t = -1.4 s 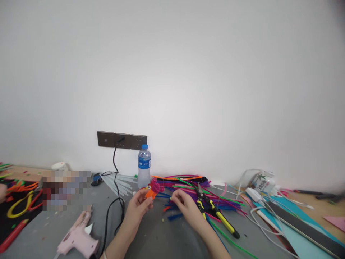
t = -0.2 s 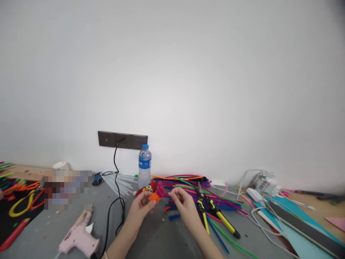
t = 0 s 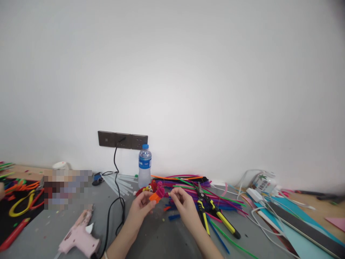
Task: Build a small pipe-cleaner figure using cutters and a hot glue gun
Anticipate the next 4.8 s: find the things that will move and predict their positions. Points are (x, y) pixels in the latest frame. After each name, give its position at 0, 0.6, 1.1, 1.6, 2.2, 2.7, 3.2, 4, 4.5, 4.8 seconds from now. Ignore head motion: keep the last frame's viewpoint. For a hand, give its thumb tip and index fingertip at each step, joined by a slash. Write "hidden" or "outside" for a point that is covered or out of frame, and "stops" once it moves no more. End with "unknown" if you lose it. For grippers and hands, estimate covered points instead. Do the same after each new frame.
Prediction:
orange and magenta pipe-cleaner figure: (158, 194) (158, 194) (158, 194) (151, 189) (153, 190) (158, 195) (161, 202) stops
left hand: (156, 199)/(153, 196) (157, 200)/(154, 196) (157, 200)/(154, 196) (152, 196)/(147, 190) (152, 197)/(149, 191) (156, 200)/(154, 194) stops
right hand: (170, 191)/(171, 198) (170, 195)/(170, 200) (173, 192)/(175, 193) (167, 220)/(165, 219) (173, 202)/(173, 205) (179, 192)/(182, 194) (178, 190)/(180, 195) (173, 197)/(172, 201) (175, 192)/(177, 191) (172, 194)/(173, 198)

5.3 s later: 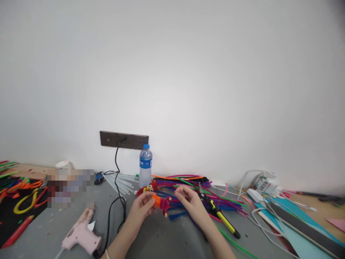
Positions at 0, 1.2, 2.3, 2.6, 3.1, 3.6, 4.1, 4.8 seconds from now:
orange and magenta pipe-cleaner figure: (161, 203) (162, 202) (162, 203) (163, 203) (163, 203) (161, 201) (154, 189) (159, 195)
left hand: (156, 198)/(155, 196) (155, 198)/(155, 196) (157, 199)/(156, 196) (157, 200)/(156, 196) (158, 201)/(156, 196) (156, 199)/(155, 195) (153, 195)/(149, 192) (160, 205)/(154, 201)
right hand: (175, 192)/(176, 196) (173, 194)/(177, 202) (171, 196)/(174, 200) (171, 196)/(174, 201) (170, 196)/(174, 201) (173, 193)/(174, 199) (168, 194)/(165, 201) (160, 201)/(157, 199)

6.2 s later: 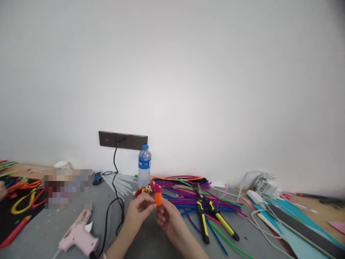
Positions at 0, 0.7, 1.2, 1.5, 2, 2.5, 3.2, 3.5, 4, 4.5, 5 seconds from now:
orange and magenta pipe-cleaner figure: (158, 195) (158, 195) (160, 194) (170, 188) (187, 182) (239, 186) (160, 194) (159, 195) (159, 194) (157, 196) (166, 221)
left hand: (156, 205)/(154, 206) (159, 203)/(153, 209) (141, 189)/(137, 200) (132, 185)/(129, 201) (138, 185)/(134, 201) (139, 187)/(136, 202) (159, 206)/(159, 200) (158, 204)/(157, 202) (159, 203)/(158, 201) (158, 204)/(153, 206) (161, 224)/(159, 221)
right hand: (162, 198)/(161, 207) (158, 200)/(156, 206) (161, 197)/(157, 203) (172, 189)/(164, 191) (188, 182)/(182, 183) (233, 183)/(230, 183) (158, 200)/(157, 201) (159, 200)/(155, 204) (160, 199)/(158, 203) (186, 196)/(180, 194) (187, 202)/(181, 199)

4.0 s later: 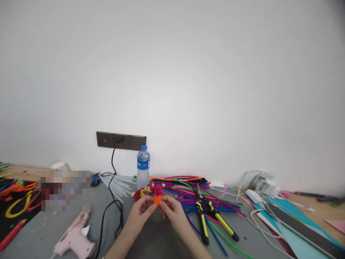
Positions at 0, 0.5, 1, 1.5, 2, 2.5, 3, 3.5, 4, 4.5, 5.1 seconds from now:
orange and magenta pipe-cleaner figure: (158, 195) (156, 197) (166, 222) (168, 243) stops
purple pipe cleaner: hidden hidden hidden hidden hidden hidden (190, 191) (176, 205) (168, 210) (166, 211) (172, 211)
left hand: (158, 204)/(157, 202) (157, 205)/(152, 207) (160, 225)/(158, 222) (157, 239)/(163, 237) (157, 213)/(156, 213) (157, 213)/(157, 214) (157, 213)/(160, 210) (158, 213)/(160, 207) (158, 213)/(160, 211) (158, 211)/(158, 216) (153, 202)/(150, 210)
right hand: (159, 200)/(157, 204) (186, 196)/(180, 194) (187, 203)/(180, 200) (186, 204)/(178, 202) (180, 199)/(178, 202) (181, 201)/(177, 202) (181, 191)/(179, 194) (168, 204)/(163, 206) (168, 210)/(162, 210) (164, 210)/(159, 213) (176, 203)/(177, 205)

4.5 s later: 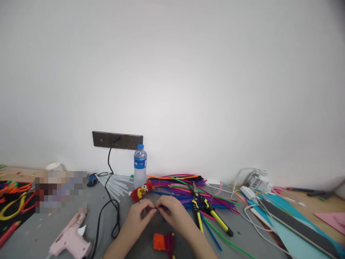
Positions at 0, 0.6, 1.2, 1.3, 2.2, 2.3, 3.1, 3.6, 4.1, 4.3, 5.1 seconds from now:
purple pipe cleaner: (161, 209) (167, 207) stops
purple pipe cleaner: hidden (179, 199) (174, 189) (172, 187) (164, 194) (160, 200) (183, 183) (158, 198) (187, 181) (189, 184) hidden
left hand: (155, 209)/(155, 215) (150, 200)/(147, 209) (148, 198)/(149, 190) (150, 201)/(151, 193) (148, 198)/(147, 187) (147, 197)/(148, 190) (154, 203)/(156, 203) (146, 195)/(147, 196) (147, 195)/(148, 191) (147, 195)/(149, 193) (145, 194)/(149, 196)
right hand: (161, 208)/(156, 211) (173, 201)/(174, 204) (171, 192)/(168, 206) (171, 190)/(165, 200) (167, 191)/(160, 196) (162, 194)/(156, 201) (189, 180)/(185, 183) (165, 193)/(161, 198) (195, 179)/(194, 179) (185, 186)/(181, 187) (185, 188)/(179, 190)

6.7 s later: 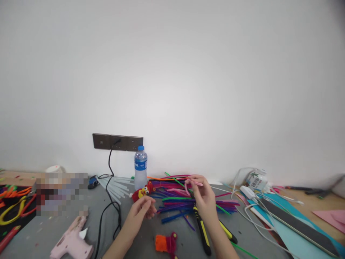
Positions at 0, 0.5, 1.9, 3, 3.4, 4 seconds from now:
light pink pipe cleaner: (191, 183) (180, 175) (170, 193) (154, 233) (146, 246) (165, 208)
left hand: (152, 199)/(154, 203) (151, 200)/(154, 204) (154, 202)/(159, 202) (147, 195)/(148, 199) (152, 203)/(149, 206) (165, 219)/(166, 214)
right hand: (193, 182)/(191, 185) (186, 188)/(186, 183) (185, 184)/(175, 187) (169, 192)/(161, 189) (152, 210)/(139, 214) (180, 189)/(172, 203)

